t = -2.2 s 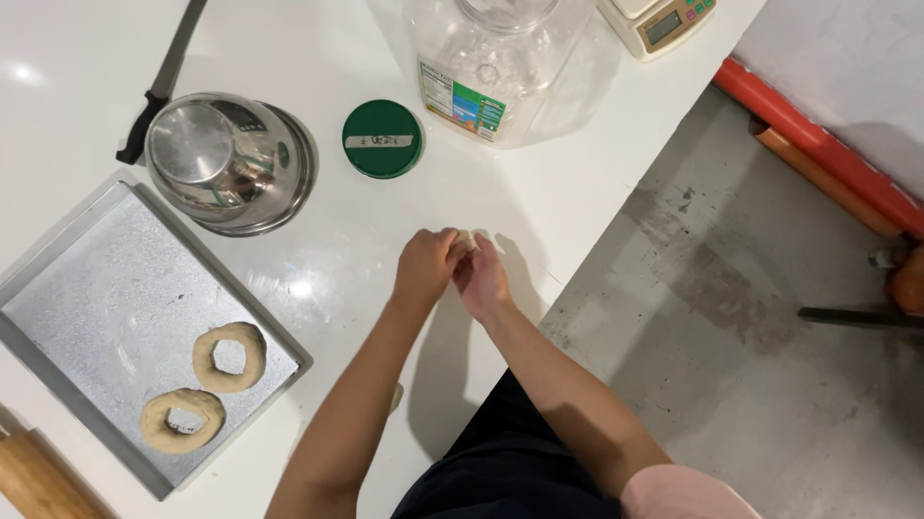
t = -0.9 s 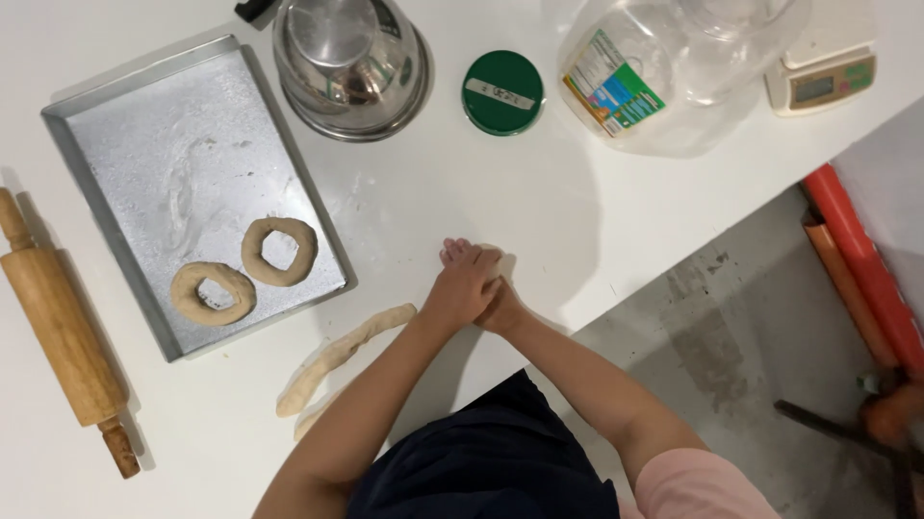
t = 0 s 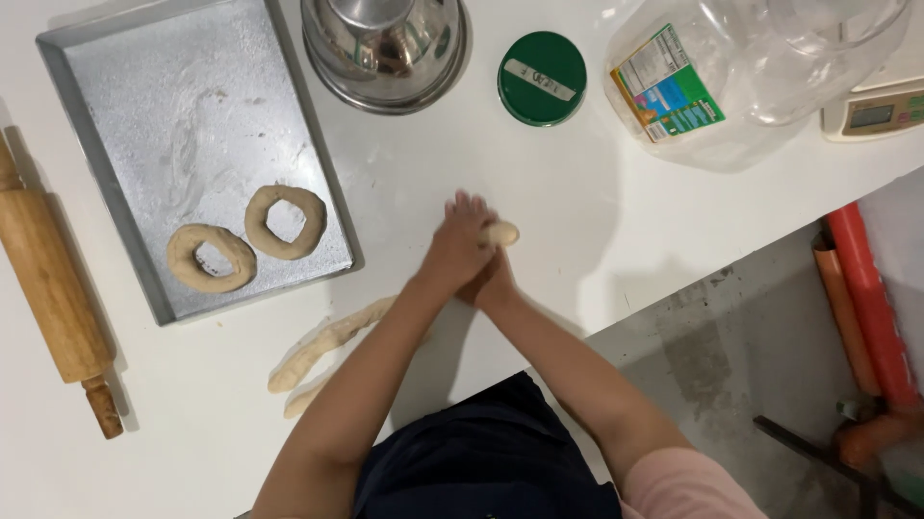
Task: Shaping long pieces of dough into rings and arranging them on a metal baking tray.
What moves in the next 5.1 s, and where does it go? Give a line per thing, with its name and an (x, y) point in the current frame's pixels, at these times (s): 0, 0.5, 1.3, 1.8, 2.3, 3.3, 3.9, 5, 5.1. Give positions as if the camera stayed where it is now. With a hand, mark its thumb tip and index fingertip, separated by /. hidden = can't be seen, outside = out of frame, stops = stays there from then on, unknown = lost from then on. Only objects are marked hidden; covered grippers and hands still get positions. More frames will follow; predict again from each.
dough ring: (495, 235) (493, 230) (482, 201) (482, 218) (472, 224) (477, 230) (447, 260) (123, 139) (140, 133)
left hand: (488, 237)/(488, 202) (483, 235)/(483, 213) (447, 186)/(450, 167) (465, 221)/(465, 183) (454, 236)/(457, 215) (471, 239)/(462, 218) (446, 248)/(443, 231) (192, 132)/(202, 132) (222, 141)/(199, 142)
right hand: (432, 261)/(454, 203) (437, 256)/(446, 211) (414, 225)/(428, 165) (421, 247)/(433, 185) (411, 271)/(430, 235) (438, 286)/(447, 257) (463, 247)/(464, 233) (221, 109)/(224, 94) (241, 118)/(240, 90)

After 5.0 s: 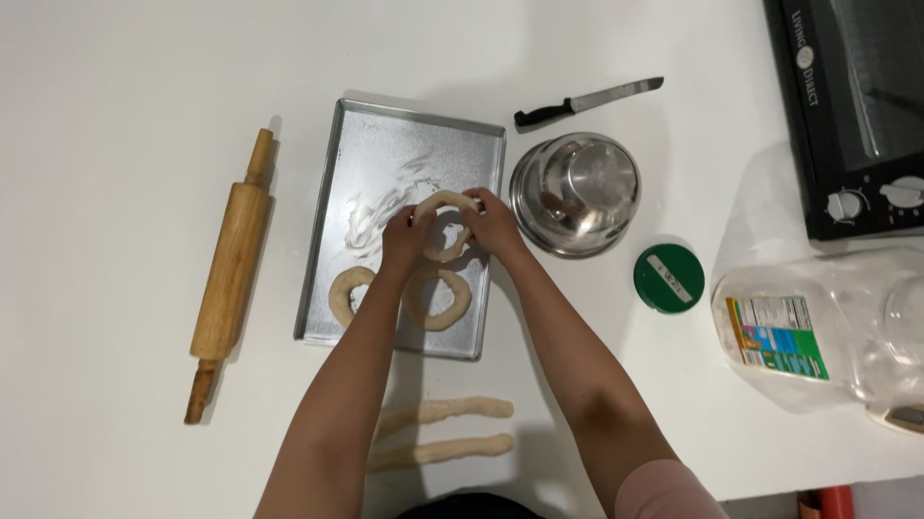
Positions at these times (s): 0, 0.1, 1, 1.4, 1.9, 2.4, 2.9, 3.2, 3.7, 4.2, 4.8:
dough ring: (446, 223) (447, 223) (447, 219) (446, 220) (446, 208) (466, 209) stops
long piece of dough: (440, 409) (440, 409) (440, 409) (440, 409) (440, 409) (440, 409) (430, 402) (438, 386) (486, 369) (533, 368) (561, 362)
left hand: (431, 211)/(428, 210) (436, 222)/(416, 214) (436, 232)/(429, 200) (430, 219)/(423, 200) (427, 211)/(419, 177) (359, 352)/(360, 352) (396, 467)/(388, 444) (412, 474)/(415, 448) (451, 420)/(446, 392) (551, 428)/(546, 409) (587, 396)/(594, 383)
right hand: (463, 206)/(465, 194) (464, 214)/(471, 193) (458, 233)/(461, 190) (465, 219)/(458, 191) (466, 236)/(464, 207) (482, 359)/(482, 343) (468, 457)/(468, 434) (482, 440)/(478, 421) (550, 413)/(553, 383) (489, 441)/(505, 389) (494, 418)/(510, 377)

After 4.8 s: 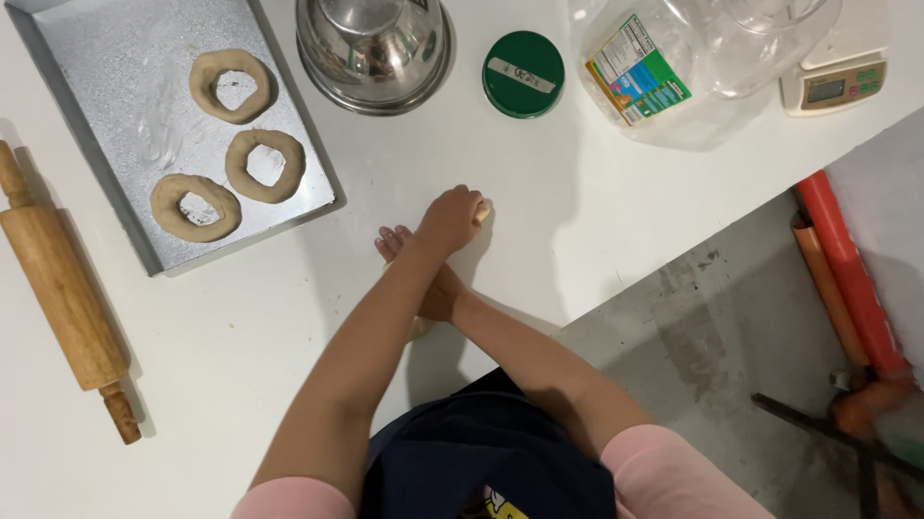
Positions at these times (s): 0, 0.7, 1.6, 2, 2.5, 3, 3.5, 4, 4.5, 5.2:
long piece of dough: (478, 213) (436, 227) (420, 230) (419, 245) (477, 211) (473, 205) (476, 217) (466, 229) (474, 210) (460, 209)
left hand: (474, 222)/(476, 207) (427, 249)/(419, 234) (407, 241)/(403, 233) (406, 208)/(396, 237) (458, 233)/(454, 217) (450, 229)/(450, 210) (457, 244)/(461, 222) (450, 192)/(424, 161) (402, 177)/(373, 156) (398, 193)/(371, 169)
right hand: (392, 282)/(383, 239) (389, 289)/(381, 245) (414, 246)/(398, 241) (403, 246)/(392, 250) (471, 240)/(456, 210) (444, 227)/(429, 191) (500, 191)/(489, 175) (467, 173)/(482, 133) (430, 205)/(433, 162) (399, 185)/(403, 139)

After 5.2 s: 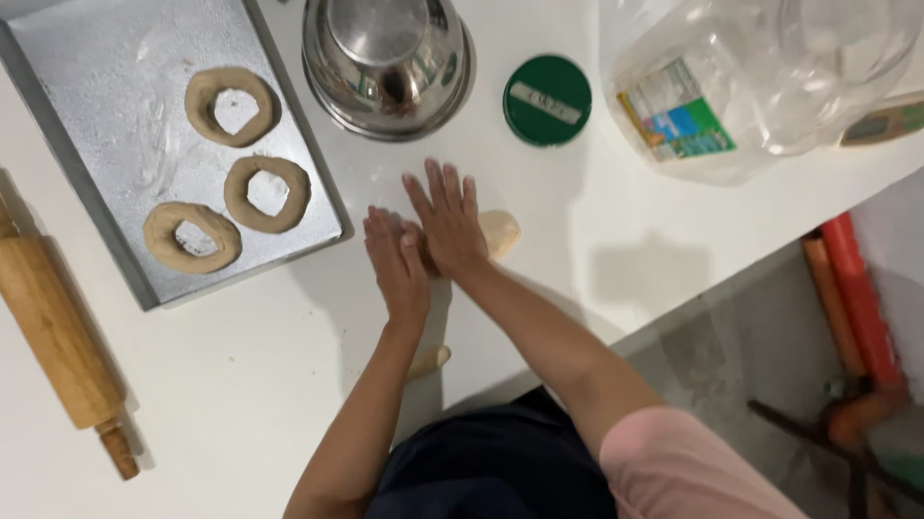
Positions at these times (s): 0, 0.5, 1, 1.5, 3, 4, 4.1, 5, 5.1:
long piece of dough: (469, 242) (461, 244) (469, 264) (473, 282) (492, 282) (475, 275) (476, 269) (519, 256) (521, 257)
left hand: (406, 237)/(378, 210) (447, 264)/(429, 234) (431, 282)/(451, 271) (469, 268)/(455, 233) (491, 272)/(489, 236) (435, 296)/(438, 275) (437, 289)/(436, 265) (494, 271)/(500, 269) (498, 268)/(508, 264)
right hand: (407, 222)/(412, 175) (476, 247)/(458, 222) (509, 277)/(484, 256) (478, 261)/(486, 224) (500, 261)/(505, 226) (469, 253)/(476, 213) (480, 267)/(481, 229) (461, 296)/(461, 267) (462, 298)/(462, 275)

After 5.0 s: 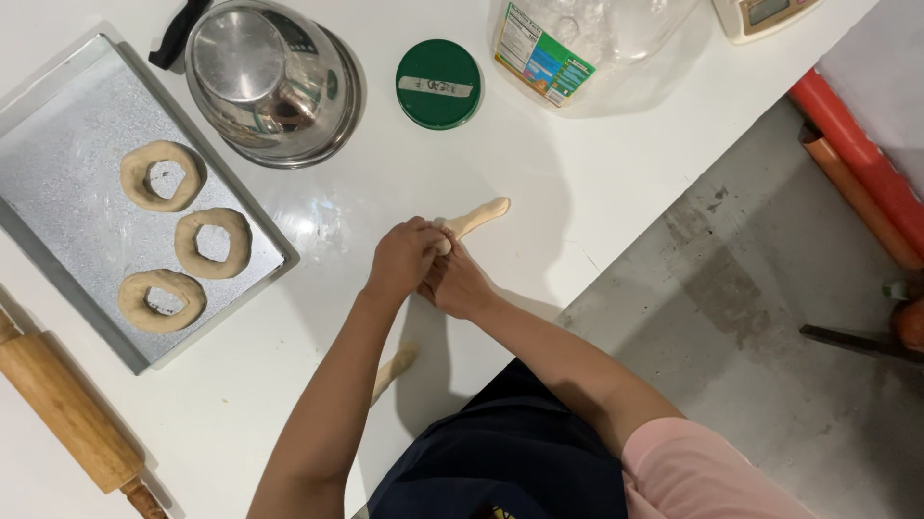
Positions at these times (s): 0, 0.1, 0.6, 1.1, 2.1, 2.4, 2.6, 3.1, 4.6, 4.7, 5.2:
long piece of dough: (459, 228) (462, 229) (463, 233) (443, 232) (437, 225) (413, 250) (437, 223) (438, 232) (420, 223) (420, 217) (424, 216)
left hand: (435, 249)/(442, 245) (438, 244)/(448, 238) (502, 215)/(513, 189) (428, 241)/(430, 239) (401, 217)/(401, 197) (436, 233)/(421, 208) (431, 254)/(434, 216) (433, 257)/(425, 238) (414, 250)/(415, 236) (410, 241)/(412, 229) (420, 235)/(415, 230)
right hand: (415, 282)/(409, 254) (418, 283)/(415, 262) (418, 270)/(411, 234) (409, 281)/(407, 262) (434, 213)/(423, 210) (409, 266)/(413, 259) (432, 250)/(427, 226) (396, 262)/(391, 215) (438, 244)/(424, 219) (436, 239)/(430, 225) (446, 226)/(440, 219)

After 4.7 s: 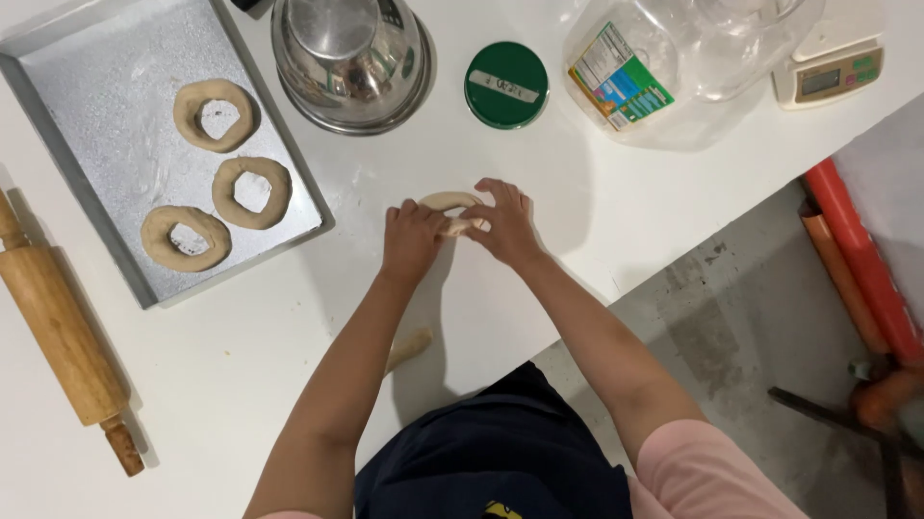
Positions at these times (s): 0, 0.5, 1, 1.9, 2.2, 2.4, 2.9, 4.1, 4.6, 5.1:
long piece of dough: (453, 213) (457, 213) (445, 221) (462, 221) (460, 232) (460, 226) (484, 252) (466, 229) (455, 225) (462, 233)
left hand: (439, 235)/(444, 224) (451, 230)/(446, 225) (464, 275)/(450, 238) (447, 226)/(443, 210) (464, 250)/(448, 235) (460, 235)/(447, 226) (477, 273)/(472, 246) (450, 229)/(447, 211) (448, 236)/(444, 216) (455, 249)/(453, 228)
right hand: (466, 236)/(462, 221) (477, 226)/(473, 218) (473, 268)/(464, 232) (439, 270)/(440, 235) (447, 276)/(444, 260) (438, 263)/(436, 248) (431, 281)/(435, 232) (429, 303)/(436, 246) (407, 289)/(416, 245) (398, 273)/(401, 218)

